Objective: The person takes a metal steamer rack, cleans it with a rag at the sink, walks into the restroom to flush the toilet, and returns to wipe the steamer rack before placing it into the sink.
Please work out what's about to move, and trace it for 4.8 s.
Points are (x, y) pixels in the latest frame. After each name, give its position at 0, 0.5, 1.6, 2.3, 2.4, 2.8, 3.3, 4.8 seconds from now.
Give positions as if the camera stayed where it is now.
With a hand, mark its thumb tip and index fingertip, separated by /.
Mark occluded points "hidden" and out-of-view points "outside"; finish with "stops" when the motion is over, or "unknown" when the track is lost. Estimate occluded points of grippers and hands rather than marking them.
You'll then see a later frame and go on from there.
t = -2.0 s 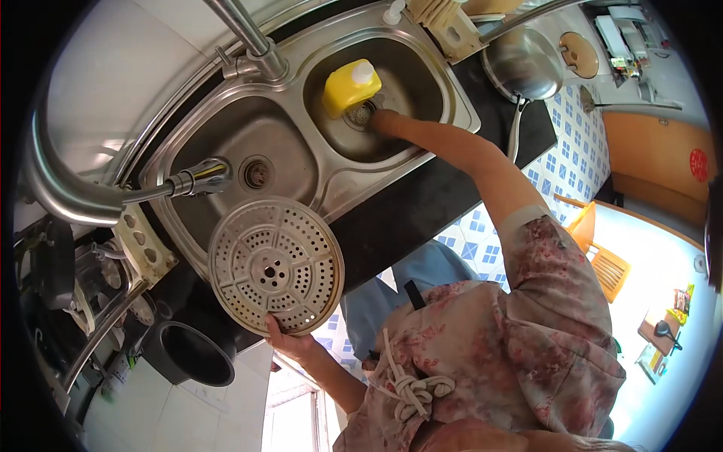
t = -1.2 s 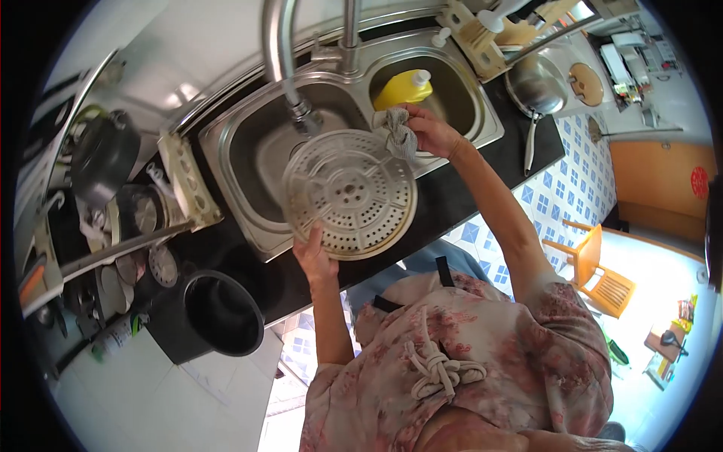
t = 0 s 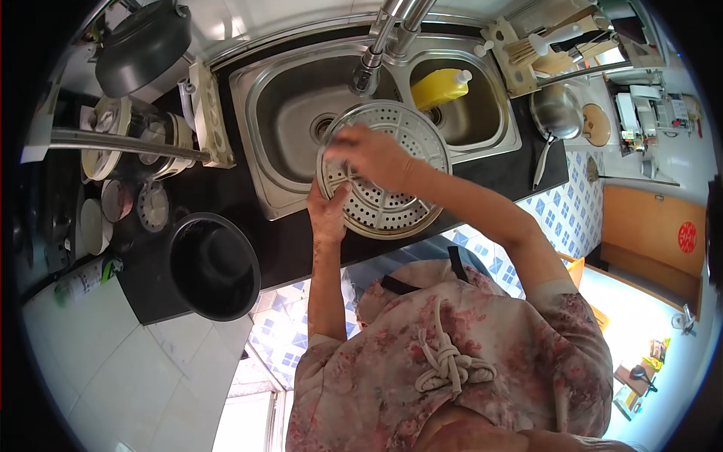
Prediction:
round perforated metal steamer rack: (385, 172) (382, 178) (387, 175) (388, 183) (388, 187) (394, 187) (393, 186) (398, 172)
gray rag: (330, 146) (337, 132) (325, 141) (341, 132) (339, 133) (332, 147) (352, 125) (326, 171)
left hand: (348, 184)/(338, 164) (348, 187)/(339, 168) (346, 186)/(339, 166) (349, 189)/(341, 166) (348, 191)/(341, 168) (350, 188)/(347, 164) (350, 187)/(346, 163) (357, 178)/(352, 161)
right hand: (352, 160)/(334, 154) (357, 145)/(339, 139) (343, 167)/(327, 153) (348, 138)/(343, 129) (349, 139)/(345, 131) (344, 151)/(337, 146) (356, 130)/(351, 121) (339, 169)/(326, 163)

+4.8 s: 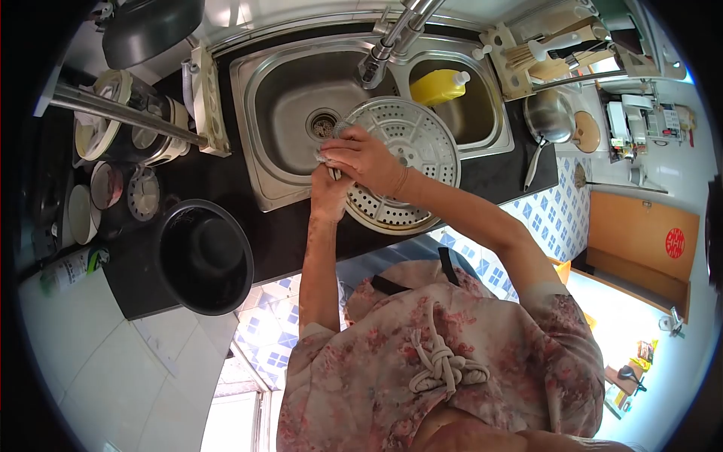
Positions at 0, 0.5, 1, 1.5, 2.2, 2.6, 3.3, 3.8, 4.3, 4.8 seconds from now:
round perforated metal steamer rack: (398, 165) (392, 173) (389, 178) (374, 160) (375, 154) (378, 152) (385, 170) stops
gray rag: (327, 160) (339, 120) (363, 106) (368, 93) (323, 154) (321, 158) (331, 139) (328, 146) (338, 122) (337, 123)
left hand: (357, 170)/(352, 153) (355, 174)/(353, 158) (342, 172)/(343, 154) (349, 189)/(339, 166) (350, 177)/(341, 153) (348, 174)/(341, 150) (350, 176)/(342, 149) (349, 177)/(341, 149) (346, 177)/(338, 146) (348, 173)/(339, 143)
right hand: (340, 160)/(328, 152) (348, 143)/(336, 136) (359, 115)/(366, 111) (365, 97)/(373, 96) (333, 155)/(324, 149) (331, 155)/(324, 147) (352, 143)/(337, 140) (350, 150)/(333, 147) (358, 134)/(341, 129) (358, 133)/(340, 126)

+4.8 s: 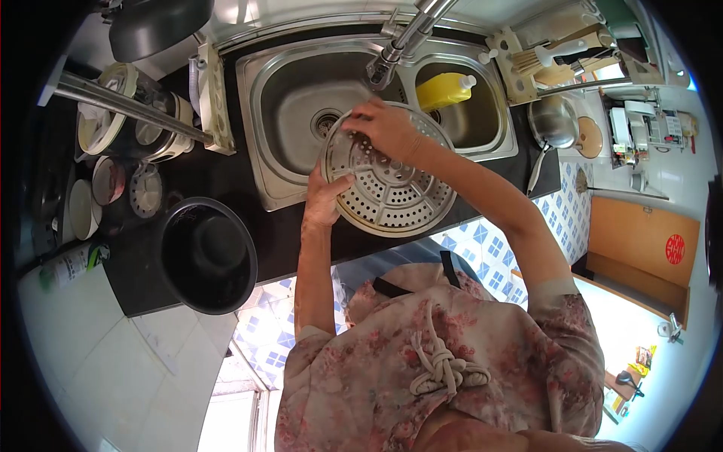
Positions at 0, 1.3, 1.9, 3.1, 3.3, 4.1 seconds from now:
gray rag: (345, 124) (351, 112) (344, 112) (346, 112) (324, 139) (342, 114)
right hand: (365, 134)/(348, 127) (354, 115)/(348, 107) (352, 117)/(346, 109) (353, 127)/(343, 116) (341, 156)/(325, 145) (357, 130)/(345, 112)

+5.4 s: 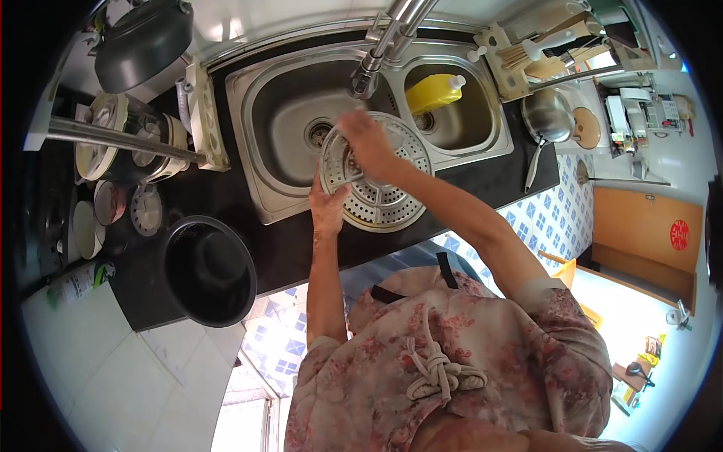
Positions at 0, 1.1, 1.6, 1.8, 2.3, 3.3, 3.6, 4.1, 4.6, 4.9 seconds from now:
round perforated metal steamer rack: (377, 172) (360, 166) (371, 174) stops
gray rag: (341, 124) (384, 128) (318, 136) (305, 177) (326, 135) (335, 140) (325, 160) (324, 173) (337, 138) (325, 153)
left hand: (349, 185)/(330, 157) (337, 194)/(319, 175) (341, 188)/(326, 170) (339, 189)/(324, 170) (342, 186)/(333, 172) stops
right hand: (352, 144)/(336, 120) (379, 108)/(379, 98) (334, 155)/(317, 143) (330, 187)/(309, 178) (343, 153)/(323, 142) (352, 150)/(341, 142) (345, 168)/(331, 163) (343, 170)/(331, 169) (355, 137)/(343, 133) (345, 154)/(330, 151)

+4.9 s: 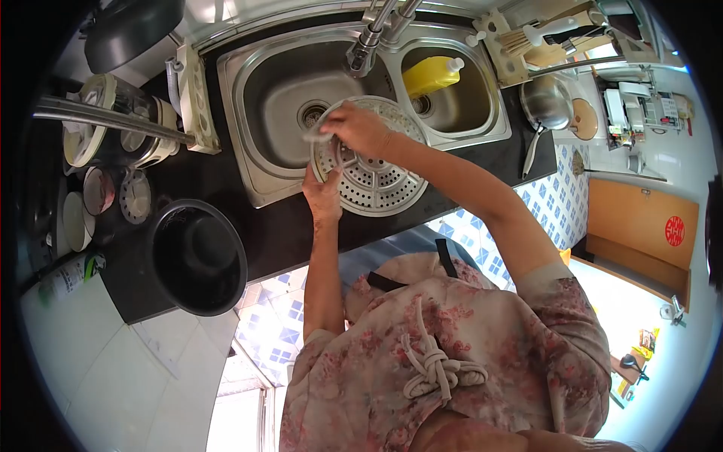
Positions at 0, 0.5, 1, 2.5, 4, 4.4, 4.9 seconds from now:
round perforated metal steamer rack: (371, 157) (371, 153) (369, 153) (370, 148) (376, 163) (381, 159) (385, 162)
gray rag: (319, 133) (367, 100) (333, 109) (359, 96) (398, 128) (396, 121) (385, 119)
right hand: (340, 134)/(325, 131) (374, 119)/(371, 98) (356, 117)/(337, 105) (371, 106)/(356, 95) (397, 115)/(392, 110) (385, 108)/(387, 103) (383, 109)/(376, 101)

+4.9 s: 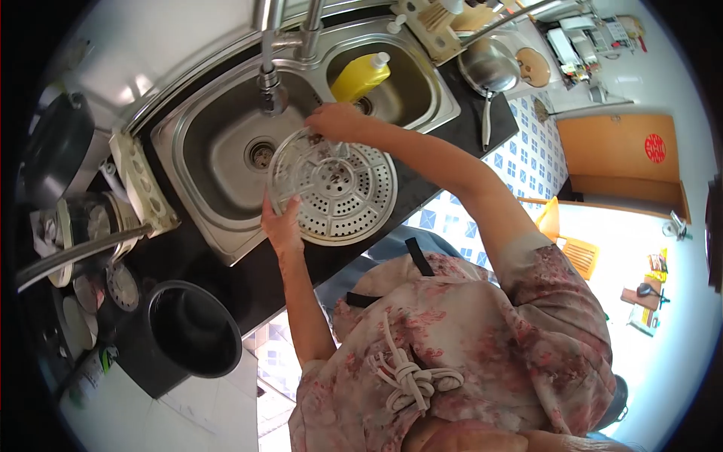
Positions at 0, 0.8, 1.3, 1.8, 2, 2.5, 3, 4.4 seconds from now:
round perforated metal steamer rack: (333, 185) (331, 186) (334, 188) (329, 189) (324, 188) (282, 181) (272, 158) (275, 150)
gray rag: (323, 140) (281, 195) (284, 177) (323, 131) (344, 121) (360, 132) (351, 143) (383, 141)
left hand: (298, 197)/(277, 180) (298, 199)/(279, 182) (299, 197)/(285, 182) (295, 199)/(283, 184) (285, 202)/(272, 190) (243, 206)/(232, 198) (241, 180)/(234, 174) (260, 193)/(253, 178)
right hand: (318, 131)/(309, 125) (280, 177)/(272, 182) (289, 163)/(285, 162) (320, 111)/(314, 109) (344, 99)/(334, 102) (362, 110)/(351, 112) (356, 127)/(346, 127) (421, 151)/(415, 140)

